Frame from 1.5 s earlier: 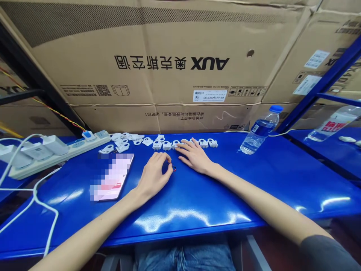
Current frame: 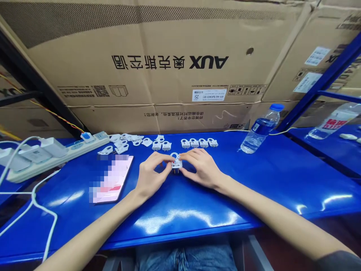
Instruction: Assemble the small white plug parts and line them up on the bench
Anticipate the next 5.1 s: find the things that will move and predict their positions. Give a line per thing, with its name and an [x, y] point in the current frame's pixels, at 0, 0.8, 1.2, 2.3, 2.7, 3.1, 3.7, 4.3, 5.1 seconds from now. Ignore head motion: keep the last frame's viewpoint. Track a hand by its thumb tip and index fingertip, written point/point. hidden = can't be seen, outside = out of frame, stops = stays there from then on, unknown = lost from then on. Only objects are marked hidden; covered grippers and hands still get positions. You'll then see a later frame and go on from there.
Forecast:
white plug with ring handle: [176, 161] [176, 161] [177, 158] [177, 157] [176, 158] [176, 158] [179, 144] [175, 145] [176, 143]
left hand: [171, 162]/[176, 160] [171, 160]/[174, 160] [170, 159]/[172, 156] [171, 158]/[172, 162] [171, 158]/[170, 162] [170, 158]/[170, 161] [169, 166]/[172, 163] [165, 166]/[170, 166] [163, 158]/[165, 155]
right hand: [180, 168]/[178, 161] [180, 167]/[179, 161] [182, 164]/[180, 159] [182, 165]/[178, 159] [181, 166]/[178, 159] [181, 165]/[178, 159] [183, 149]/[182, 147] [179, 146]/[179, 146] [171, 150]/[170, 144]

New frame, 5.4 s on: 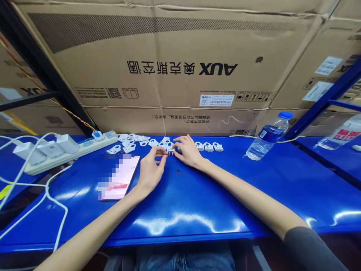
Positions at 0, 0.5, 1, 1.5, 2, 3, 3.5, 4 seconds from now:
white plug with ring handle: [170, 148] [178, 158] [179, 156] [177, 156] [177, 155] [171, 146] [171, 147] hidden
left hand: [168, 154]/[166, 152] [174, 157]/[173, 156] [175, 157]/[175, 157] [175, 157]/[174, 157] [173, 157]/[176, 157] [178, 171]/[179, 171] [177, 171]/[179, 171] [175, 168]/[177, 171]
right hand: [174, 151]/[173, 150] [183, 164]/[179, 162] [183, 162]/[179, 160] [183, 162]/[180, 160] [183, 161]/[180, 160] [175, 150]/[174, 148] [174, 150]/[173, 147] [163, 154]/[163, 148]

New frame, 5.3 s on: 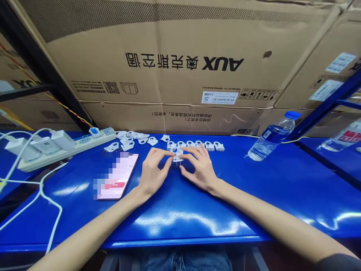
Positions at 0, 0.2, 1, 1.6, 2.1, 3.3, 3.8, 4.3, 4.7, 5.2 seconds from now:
white plug with ring handle: [177, 154] [177, 154] [177, 155] [176, 155] [178, 153] [167, 158] [163, 158] [160, 150] [160, 148] [161, 146]
left hand: [171, 156]/[175, 156] [171, 155]/[173, 156] [174, 156]/[175, 156] [172, 154]/[170, 154] [172, 160]/[174, 156] [166, 161]/[166, 160] [166, 160]/[165, 160] [166, 160]/[163, 152] [170, 159]/[163, 149] [170, 160]/[163, 147]

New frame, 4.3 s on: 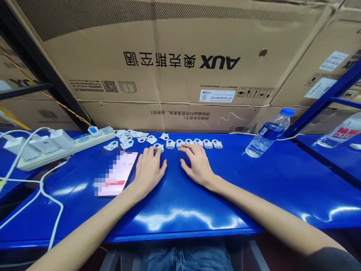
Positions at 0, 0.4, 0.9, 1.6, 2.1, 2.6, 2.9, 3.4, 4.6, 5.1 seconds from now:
left hand: [165, 158]/[162, 150] [169, 157]/[162, 147] [169, 158]/[162, 145] [178, 169]/[175, 153] [182, 177]/[181, 160] [181, 173]/[177, 153] [179, 159]/[178, 142] [157, 149]/[167, 143] [184, 177]/[183, 159] [183, 173]/[184, 160]
right hand: [183, 159]/[178, 151] [182, 159]/[177, 151] [182, 160]/[177, 152] [185, 174]/[188, 155] [186, 174]/[189, 157] [190, 164]/[190, 153] [217, 146]/[197, 139] [216, 147]/[193, 146] [189, 172]/[190, 157] [205, 151]/[204, 136]

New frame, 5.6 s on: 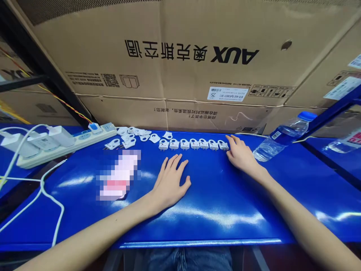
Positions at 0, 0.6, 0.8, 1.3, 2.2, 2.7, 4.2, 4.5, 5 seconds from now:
white plug with ring handle: [223, 145] [223, 144] [224, 143] [196, 159] [192, 167] [212, 144] hidden hidden [225, 148]
white plug with ring handle: [213, 145] [213, 145] [213, 145] [213, 145] [213, 145] hidden [213, 145] [214, 143] [192, 165]
left hand: [187, 176]/[188, 162] [187, 175]/[188, 162] [187, 175]/[188, 164] [185, 170]/[187, 161] [186, 169]/[186, 172] [182, 169]/[182, 172] [181, 171]/[182, 172] [180, 169]/[182, 170] [184, 167]/[185, 166]
right hand: [230, 151]/[226, 137] [227, 148]/[227, 145] [228, 147]/[228, 145] [203, 165]/[199, 162] [198, 173]/[195, 170] [217, 150]/[215, 146] [214, 153]/[213, 146] [214, 151]/[213, 145] [196, 174]/[190, 167]

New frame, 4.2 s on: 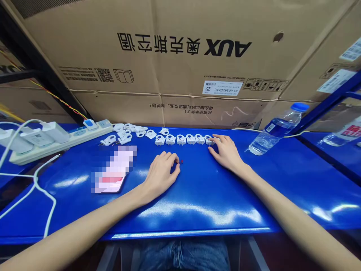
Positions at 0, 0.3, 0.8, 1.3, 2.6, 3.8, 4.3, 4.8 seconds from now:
white plug with ring handle: [209, 139] [210, 136] [187, 158] [187, 158] [209, 138] hidden [209, 139] [209, 139]
white plug with ring handle: [200, 139] [200, 139] [200, 139] [200, 139] [200, 139] [200, 138] [185, 154] [184, 156]
left hand: [176, 164]/[177, 165] [176, 162]/[178, 163] [179, 159]/[180, 159] [181, 161]/[181, 164] [176, 162]/[177, 165] [178, 160]/[178, 162] [178, 158]/[178, 157] [179, 159]/[179, 159]
right hand: [210, 146]/[209, 140] [210, 144]/[209, 138] [191, 167]/[186, 160] [191, 165]/[186, 157] [210, 142]/[209, 135] [205, 144]/[202, 142] [193, 159]/[188, 157] [191, 161]/[186, 159]

